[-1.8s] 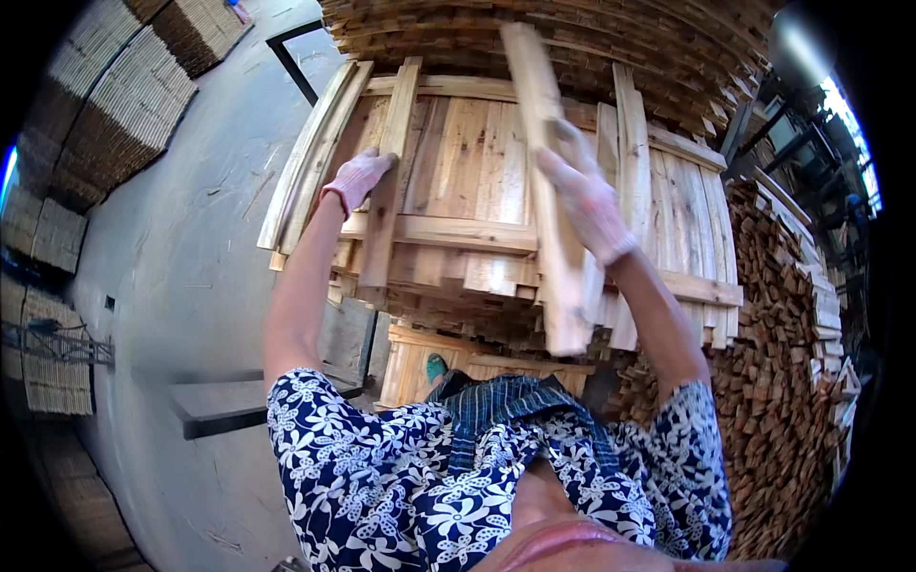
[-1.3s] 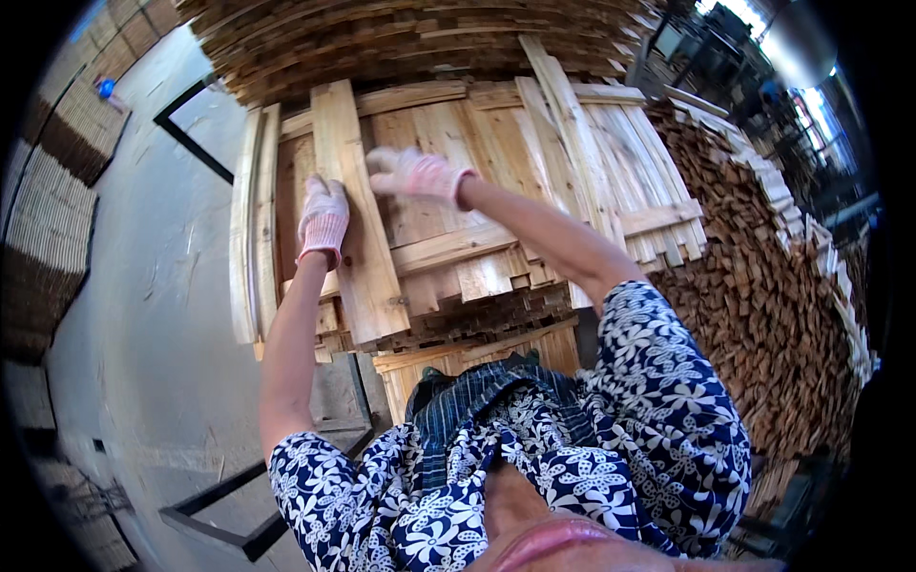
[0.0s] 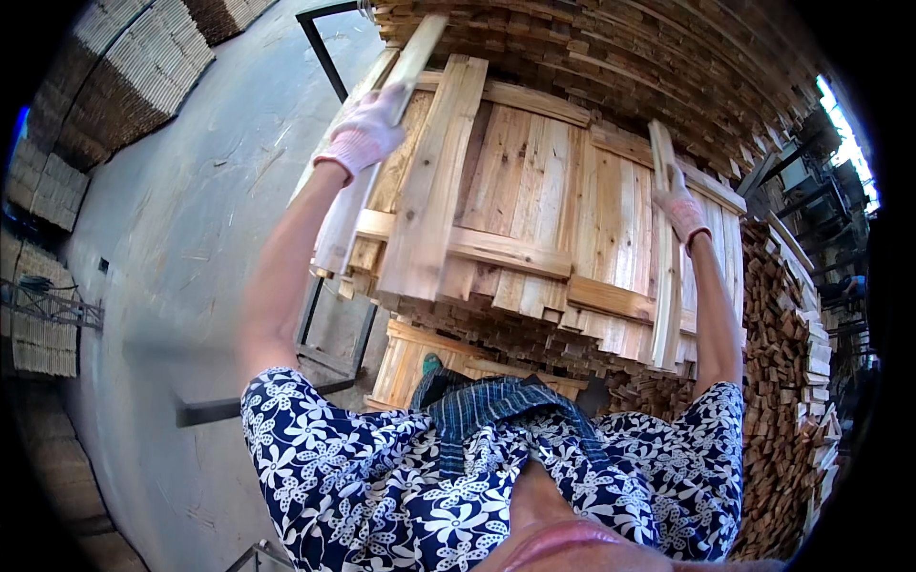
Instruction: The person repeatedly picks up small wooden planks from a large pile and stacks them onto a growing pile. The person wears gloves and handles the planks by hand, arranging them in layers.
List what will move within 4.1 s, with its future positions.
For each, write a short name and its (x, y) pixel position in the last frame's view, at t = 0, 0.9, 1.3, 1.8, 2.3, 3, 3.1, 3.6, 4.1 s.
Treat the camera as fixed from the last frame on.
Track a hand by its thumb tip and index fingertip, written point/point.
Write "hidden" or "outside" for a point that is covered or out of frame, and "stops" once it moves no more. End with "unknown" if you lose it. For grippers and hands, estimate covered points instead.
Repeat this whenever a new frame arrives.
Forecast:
wide pale wooden plank: (434, 177) (472, 186) (441, 182) hidden hidden hidden hidden hidden hidden
pale wooden plank: (375, 146) (432, 172) hidden hidden hidden hidden hidden hidden hidden
pale narrow wooden plank: (667, 243) (519, 189) (496, 184) hidden hidden hidden hidden hidden hidden
left hand: (398, 128)/(398, 82) (432, 120)/(404, 129) (415, 126)/(389, 121) (721, 274)/(736, 251) (853, 364)/(850, 346) (857, 384)/(866, 361) unknown
right hand: (656, 193)/(672, 163) (494, 118)/(536, 104) (468, 129)/(479, 136) (796, 378)/(811, 362) unknown

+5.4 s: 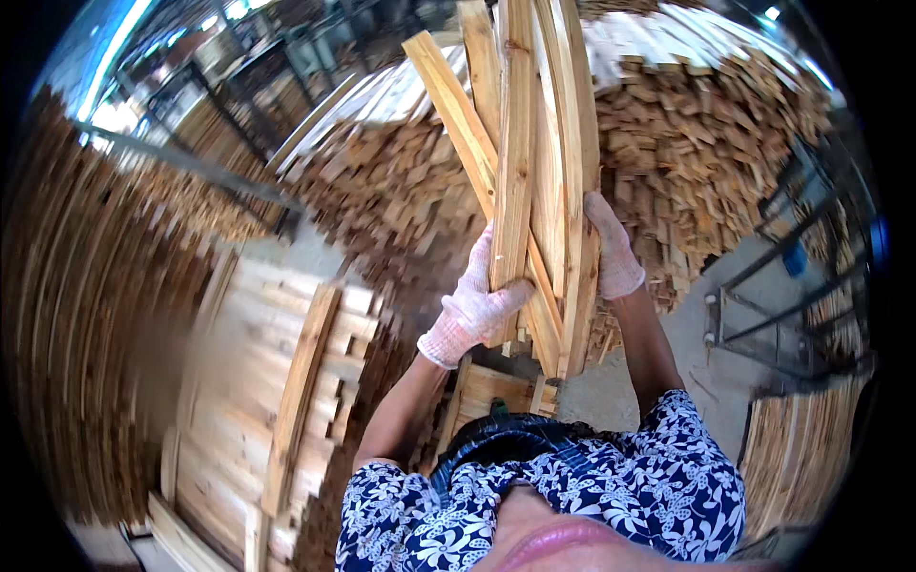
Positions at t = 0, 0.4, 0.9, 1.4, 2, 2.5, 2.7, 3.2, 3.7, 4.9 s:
bundle of long wooden planks: (530, 179) (320, 297) (293, 275) hidden hidden hidden hidden hidden hidden hidden
reddish wooden plank: hidden hidden (206, 381) (230, 388) (175, 435) (134, 466) stops
knotty tan wooden plank: hidden hidden (260, 317) (260, 317) (260, 317) (227, 345) (219, 348) (176, 421) stops
pinkish pale wooden plank: hidden hidden hidden hidden (303, 249) (303, 249) (303, 249) (303, 249) (305, 276) (195, 395)
light wooden plank: hidden hidden hidden hidden hidden hidden hidden (316, 261) (316, 261) (273, 310)
left hand: (530, 283)/(501, 218) (373, 398)/(296, 325) (291, 384)/(239, 356) (252, 323)/(210, 317) (195, 381)/(158, 359) (147, 406)/(120, 393) (132, 455)/(134, 455) (136, 451)/(125, 451) (295, 267)/(247, 258) (193, 385)/(170, 372)
right hand: (595, 191)/(562, 179) (372, 234)/(335, 241) (313, 225)/(320, 161) (321, 212)/(315, 156) (345, 203)/(332, 154) (204, 340)/(193, 296) (192, 355)/(188, 310) (176, 380)/(170, 339) (351, 190)/(367, 167) (212, 346)/(203, 299)

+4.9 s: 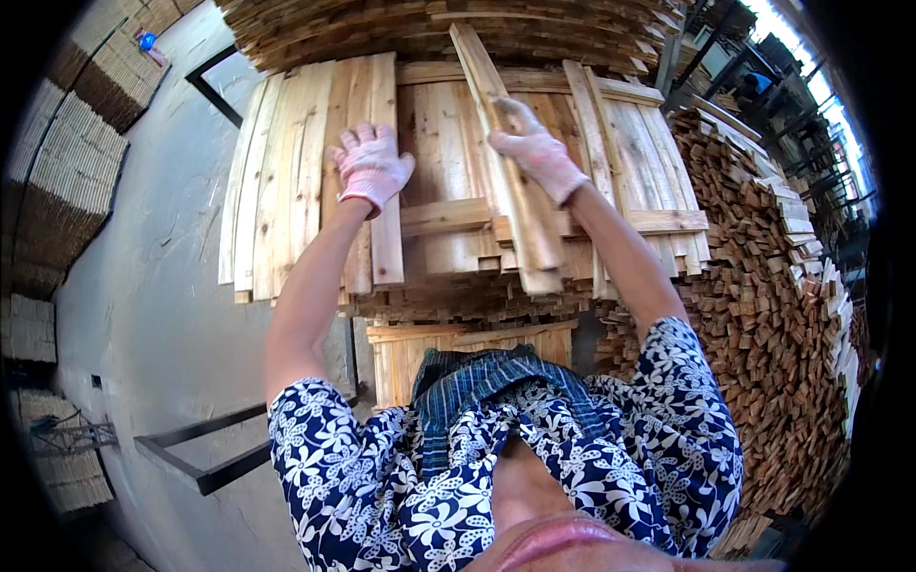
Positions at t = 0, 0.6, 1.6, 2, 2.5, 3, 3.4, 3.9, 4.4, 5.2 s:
pinkish pale wooden plank: (385, 169) (379, 171) hidden hidden (363, 163) hidden hidden hidden hidden hidden
light wooden plank: (505, 157) (488, 176) (488, 176) (488, 176) (490, 153) (375, 176) (393, 164) hidden hidden hidden
thin white wooden strip: (604, 164) hidden (672, 163) hidden hidden hidden hidden hidden hidden hidden
golden brown wooden plank: (588, 164) (601, 163) (626, 183) (626, 201) (636, 180) (564, 153) (416, 152) (420, 156) hidden hidden
bundle of pale wooden planks: hidden hidden hidden hidden hidden hidden hidden hidden (819, 203) (843, 230)
left hand: (398, 159)/(374, 134) (397, 160)/(370, 134) (738, 152)/(726, 123) (662, 100)/(661, 70) (525, 112)/(498, 77) (390, 130)/(372, 107) (247, 149)/(229, 142) (213, 211)/(230, 210) (522, 184)/(524, 149) (833, 205)/(826, 216)
right hand: (491, 142)/(495, 107) (591, 162)/(595, 129) (603, 178)/(597, 153) (612, 188)/(616, 143) (622, 187)/(623, 140) (551, 157)/(551, 98) (401, 135)/(418, 110) (392, 165)/(390, 135) (681, 204)/(690, 174) (828, 253)/(834, 227)

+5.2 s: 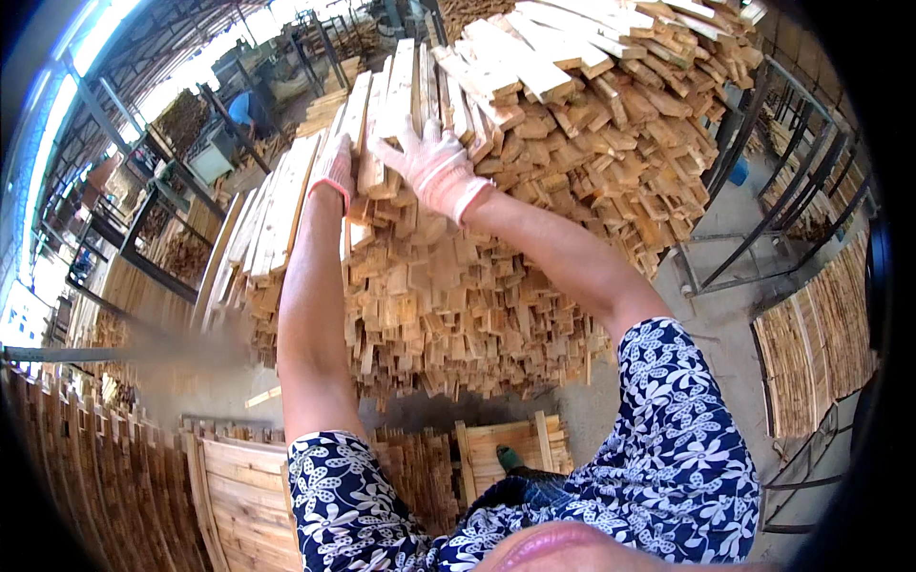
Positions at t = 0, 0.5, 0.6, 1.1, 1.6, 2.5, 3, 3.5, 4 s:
bundle of pale wooden planks: (394, 114) (380, 208) (384, 236) (357, 361) (260, 543) (253, 513) hidden hidden hidden
yellowish wooden plank: hidden hidden hidden hidden hidden hidden (227, 524) (210, 509) (176, 555)
left hand: (358, 122)/(378, 134) (345, 226)/(358, 227) (354, 240)/(365, 238) (355, 378)/(377, 342) (260, 546)/(264, 519) outside outside outside outside
right hand: (427, 157)/(388, 134) (439, 275)/(412, 241) (462, 251)/(458, 205) (439, 325)/(422, 310) (268, 493)/(250, 427) (261, 515)/(231, 451) (241, 532)/(206, 484) (228, 528)/(196, 503) outside/(177, 548)

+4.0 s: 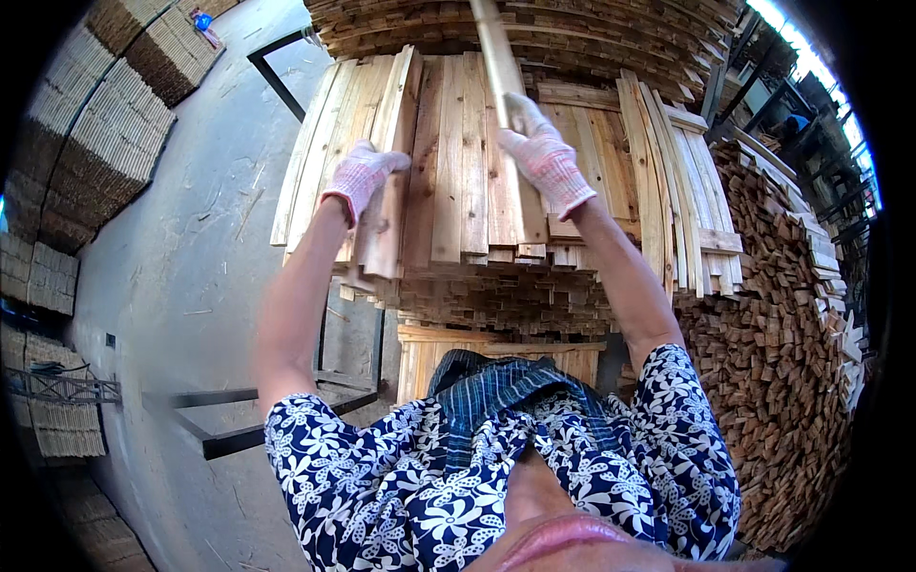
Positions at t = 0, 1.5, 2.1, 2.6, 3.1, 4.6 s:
long pale wooden slat: hidden hidden hidden (551, 191) (570, 175) (427, 156)
left hand: (413, 159)/(391, 162) (532, 153)/(506, 119) (529, 171)/(520, 149) (590, 168)/(559, 145) (601, 155)/(575, 123) (398, 339)/(372, 297)
right hand: (497, 138)/(507, 102) (512, 170)/(495, 169) (619, 161)/(640, 148) (656, 182)/(676, 176) (678, 175)/(675, 162) (529, 117)/(517, 109)

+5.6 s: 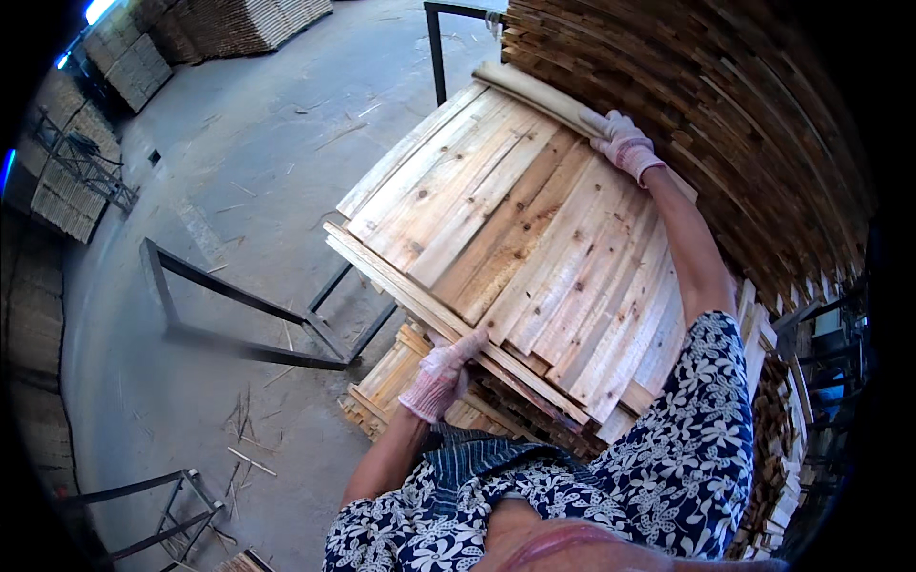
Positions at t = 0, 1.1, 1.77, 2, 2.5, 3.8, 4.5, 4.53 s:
long pale wooden slat: (551, 103) (551, 140) (551, 140) (551, 140) (551, 140) hidden hidden hidden
long golden wooden slat: (451, 326) (397, 256) (446, 241) (474, 254) (458, 249) hidden hidden hidden
tan wooden slat: hidden hidden hidden (696, 348) (683, 326) hidden hidden hidden
left hand: (479, 332)/(483, 323) (448, 281)/(456, 272) (491, 274)/(509, 240) (472, 272)/(484, 214) (451, 208)/(450, 192) (720, 562)/(742, 558) unknown
right hand: (597, 143)/(586, 113) (500, 363)/(494, 286) (550, 307)/(546, 259) (678, 319)/(703, 301) (672, 301)/(695, 273) unknown

